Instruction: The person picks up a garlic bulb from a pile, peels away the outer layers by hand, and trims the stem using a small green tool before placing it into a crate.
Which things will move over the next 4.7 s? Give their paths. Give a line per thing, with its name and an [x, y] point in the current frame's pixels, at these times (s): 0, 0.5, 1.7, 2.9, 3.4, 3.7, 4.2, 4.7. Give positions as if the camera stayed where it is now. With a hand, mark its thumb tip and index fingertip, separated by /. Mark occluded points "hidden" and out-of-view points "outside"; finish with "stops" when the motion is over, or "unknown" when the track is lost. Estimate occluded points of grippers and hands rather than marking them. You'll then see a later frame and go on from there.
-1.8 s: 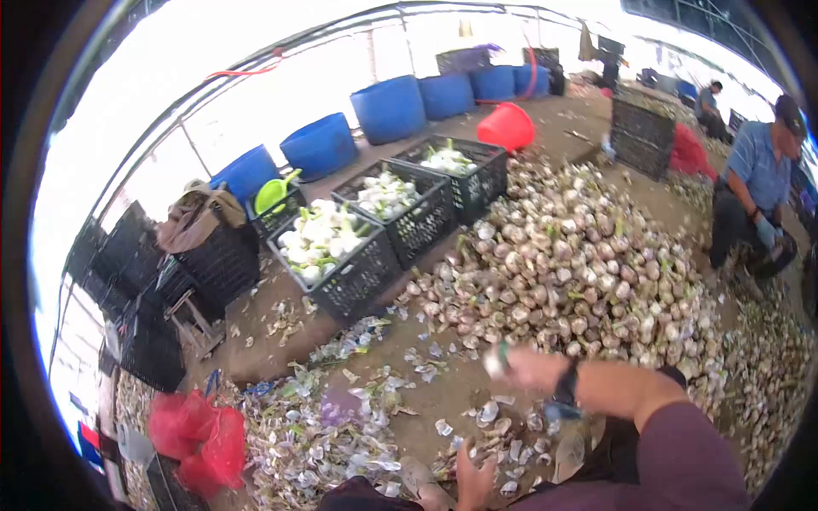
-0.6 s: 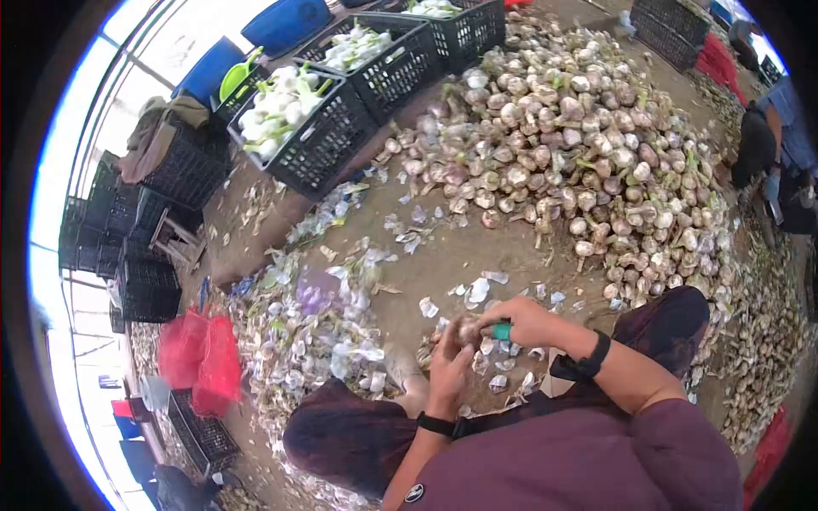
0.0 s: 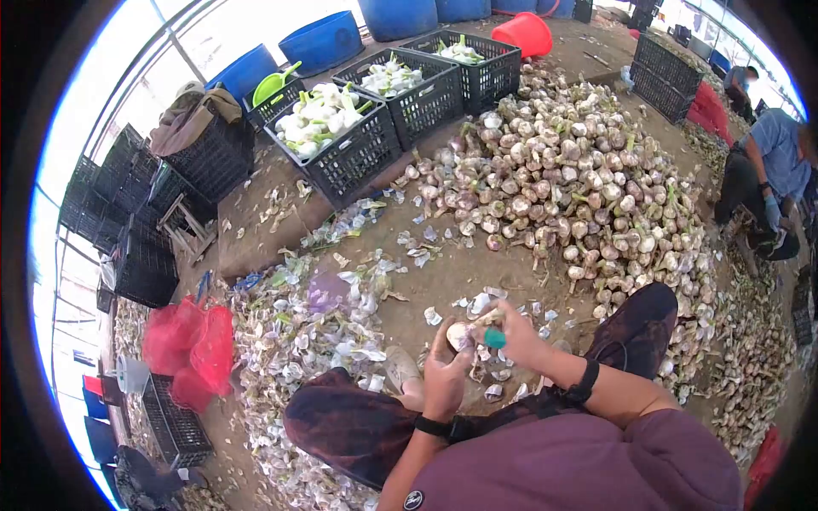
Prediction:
small green-handled knife: [492, 337] [484, 342] [489, 342] [505, 322] [483, 358] [483, 354] [492, 349] [488, 331]
garlic bulb with stem: [459, 336] [460, 344] [463, 345] [463, 347] [460, 346] [461, 346] [462, 348] [469, 355]
left hand: [472, 351]/[453, 321] [470, 359]/[452, 329] [466, 351]/[453, 333] [458, 357]/[457, 331] [456, 354]/[457, 333] [456, 356]/[464, 333] [456, 354]/[457, 336] [474, 370]/[470, 341]
right hand: [472, 328]/[480, 326] [467, 336]/[475, 334] [496, 336]/[490, 315] [494, 315]/[487, 294] [485, 351]/[477, 336] [486, 339]/[480, 323] [484, 345]/[477, 333] [493, 324]/[489, 314]

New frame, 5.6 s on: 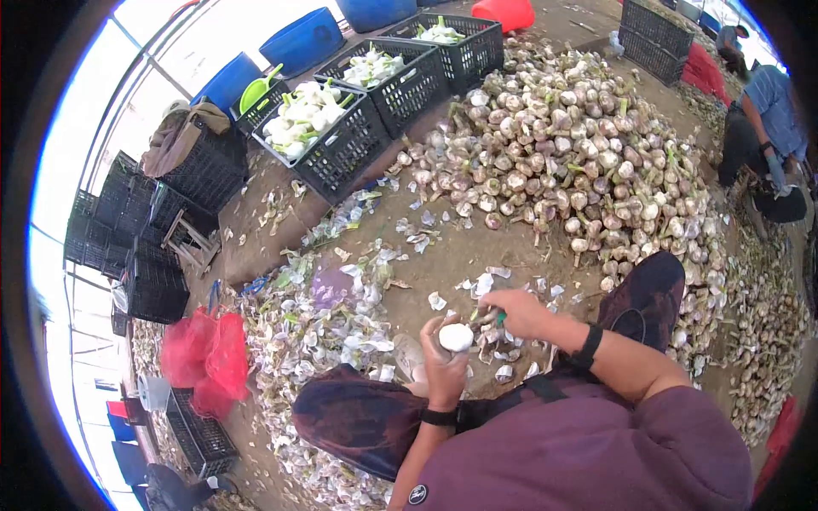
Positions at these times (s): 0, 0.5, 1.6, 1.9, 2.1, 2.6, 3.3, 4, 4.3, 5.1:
small green-handled knife: [498, 317] [455, 189] [544, 268] [506, 301] [502, 308] [495, 326] [512, 300] [486, 337] [490, 326] [502, 310]
garlic bulb with stem: [455, 337] [439, 186] hidden hidden hidden hidden hidden hidden hidden hidden
garlic bulb with stem: [579, 245] hidden [545, 255] [489, 300] [472, 307] [463, 329] [473, 330] [460, 329] [471, 336] [489, 318]
left hand: [470, 347]/[445, 319] [466, 337]/[443, 313] [492, 312]/[479, 296] [490, 320]/[470, 292] [484, 323]/[463, 300] [461, 334]/[456, 316] [477, 338]/[476, 320] [446, 330]/[463, 321] [473, 340]/[474, 325] [466, 330]/[456, 319]
right hand: [501, 317]/[480, 304] [439, 195]/[431, 196] [545, 275]/[542, 275] [499, 299]/[492, 291] [483, 303]/[487, 288] [477, 323]/[481, 309] [502, 296]/[498, 284] [484, 327]/[479, 321] [489, 314]/[485, 309] [489, 310]/[480, 304]

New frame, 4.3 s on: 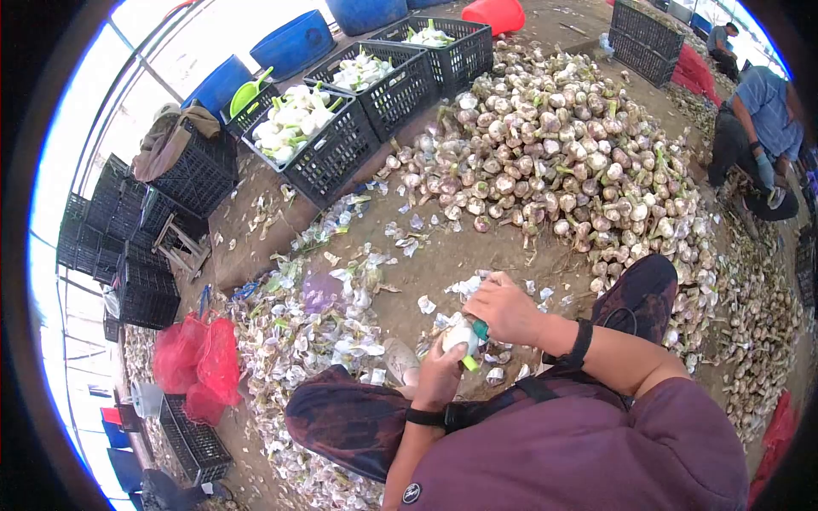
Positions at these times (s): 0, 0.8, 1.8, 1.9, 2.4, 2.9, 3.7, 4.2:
small green-handled knife: [479, 330] [491, 313] hidden hidden [506, 269] [479, 312] [479, 322] [513, 270]
garlic bulb with stem: [460, 340] [480, 322] hidden hidden hidden hidden hidden hidden
large garlic bulb with stem: hidden hidden hidden hidden [475, 270] [454, 321] [449, 329] [452, 338]
left hand: [463, 344]/[463, 328] [455, 334]/[445, 323] [479, 319]/[472, 310] [479, 318]/[472, 310] [469, 311]/[451, 295] [474, 341]/[436, 309] [434, 328]/[450, 313] [436, 343]/[450, 322]
right hand: [477, 317]/[474, 312] [478, 314]/[470, 308] [525, 248]/[523, 235] [528, 234]/[528, 223] [497, 272]/[493, 267] [461, 312]/[468, 314] [464, 317]/[460, 297] [497, 269]/[503, 258]

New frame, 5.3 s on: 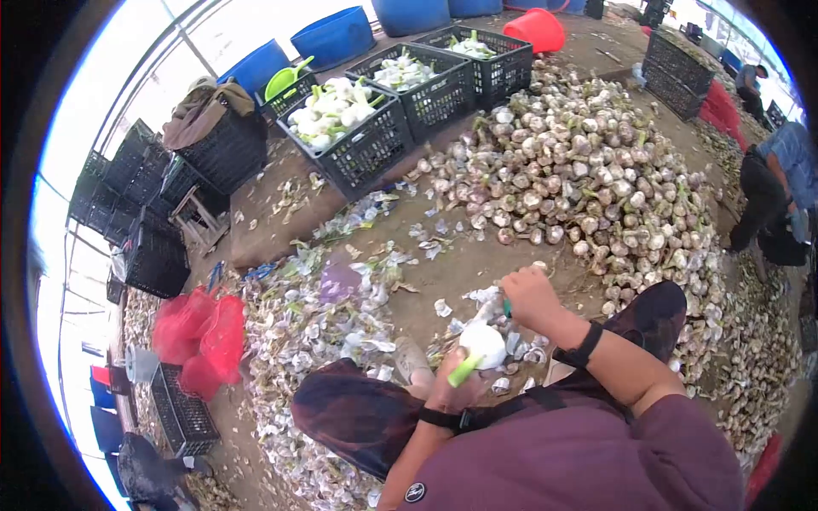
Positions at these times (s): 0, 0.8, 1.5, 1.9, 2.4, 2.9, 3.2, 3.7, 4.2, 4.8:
small green-handled knife: [507, 307] [506, 338] [545, 195] [528, 248] [511, 294] [496, 329] [490, 337] [497, 338] [489, 330] [491, 332]
large garlic bulb with stem: [482, 346] [478, 328] [526, 195] [470, 28] hidden hidden hidden hidden hidden hidden
small garlic bulb with stem: [539, 267] [539, 267] [539, 267] [539, 267] [498, 285] [467, 322] [468, 335] [467, 341] [467, 332] [468, 332]
left hand: [460, 345]/[477, 332] [463, 336]/[458, 325] [499, 362]/[488, 359] [506, 346]/[497, 327] [492, 330]/[475, 313] [482, 334]/[464, 309] [480, 348]/[461, 321] [457, 338]/[469, 326] [471, 339]/[457, 325] [450, 330]/[470, 319]
right hand: [512, 304]/[508, 297] [487, 345]/[478, 307] [533, 191]/[524, 196] [525, 229]/[521, 224] [513, 296]/[507, 294] [479, 325]/[485, 312] [472, 334]/[479, 329] [479, 339]/[478, 329] [473, 328]/[484, 318] [479, 323]/[478, 312]

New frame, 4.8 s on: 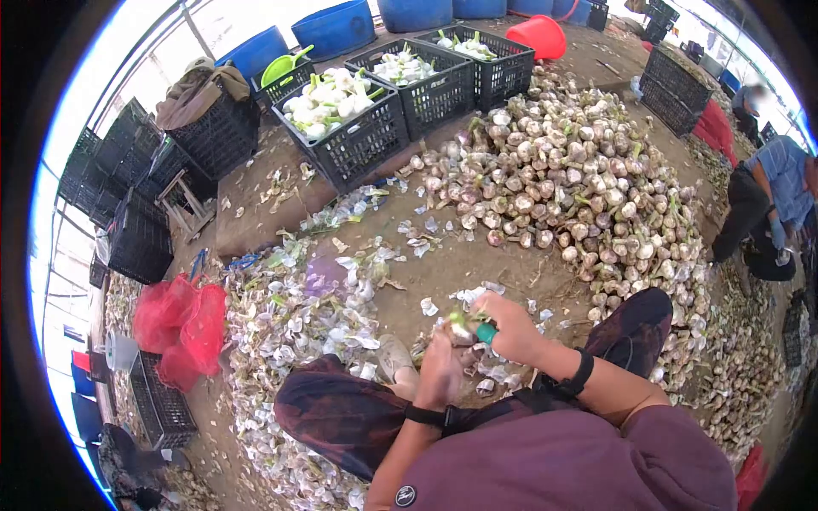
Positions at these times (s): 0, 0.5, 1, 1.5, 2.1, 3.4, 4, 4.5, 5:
small green-handled knife: [486, 332] [509, 312] [481, 346] [500, 304] [478, 350] [486, 339] [483, 339] [493, 332] [502, 327]
small garlic bulb with stem: [461, 331] [460, 338] [455, 333] [470, 348] [456, 344] [461, 334] [466, 335] [467, 336] [482, 320]
left hand: [444, 328]/[463, 318] [458, 349]/[445, 320] [451, 342]/[445, 320] [456, 350]/[463, 331] [449, 344]/[449, 330] [465, 339]/[453, 329] [469, 341]/[456, 330] [462, 346]/[456, 328] [474, 335]/[466, 316]
right hand: [473, 323]/[473, 312] [504, 308]/[496, 294] [481, 340]/[474, 328] [494, 305]/[498, 296] [480, 343]/[474, 333] [481, 335]/[479, 327] [488, 333]/[485, 324] [497, 332]/[496, 326] [487, 325]/[490, 318]

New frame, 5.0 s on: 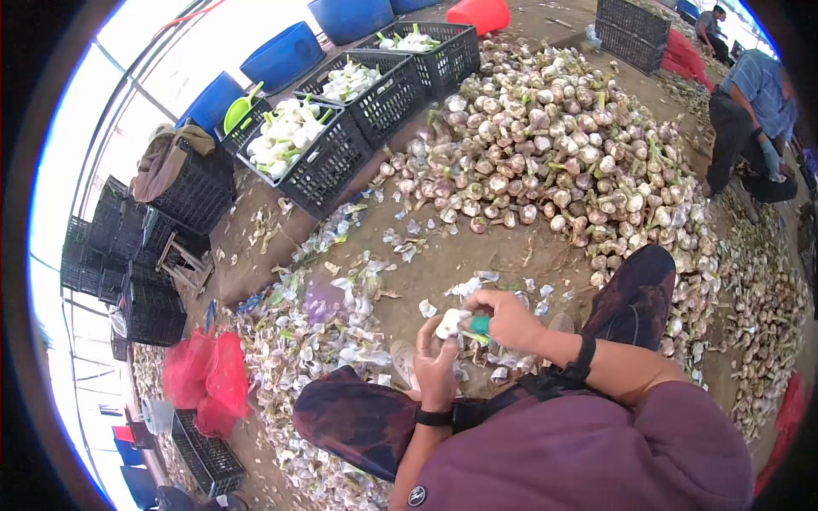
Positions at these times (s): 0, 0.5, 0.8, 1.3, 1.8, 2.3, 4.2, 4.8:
small green-handled knife: [478, 324] [482, 315] [482, 316] [464, 346] [473, 348] [475, 343] [477, 321] [431, 112]
small garlic bulb with stem: [451, 324] [458, 335] [451, 338] [437, 330] [446, 333] [452, 332] [433, 324] [390, 113]
right hand: [462, 326]/[466, 317] [468, 314]/[467, 307] [469, 300]/[463, 296] [462, 341]/[457, 330] [473, 340]/[472, 334] [481, 342]/[478, 338] [465, 318]/[464, 306] [420, 133]/[410, 139]

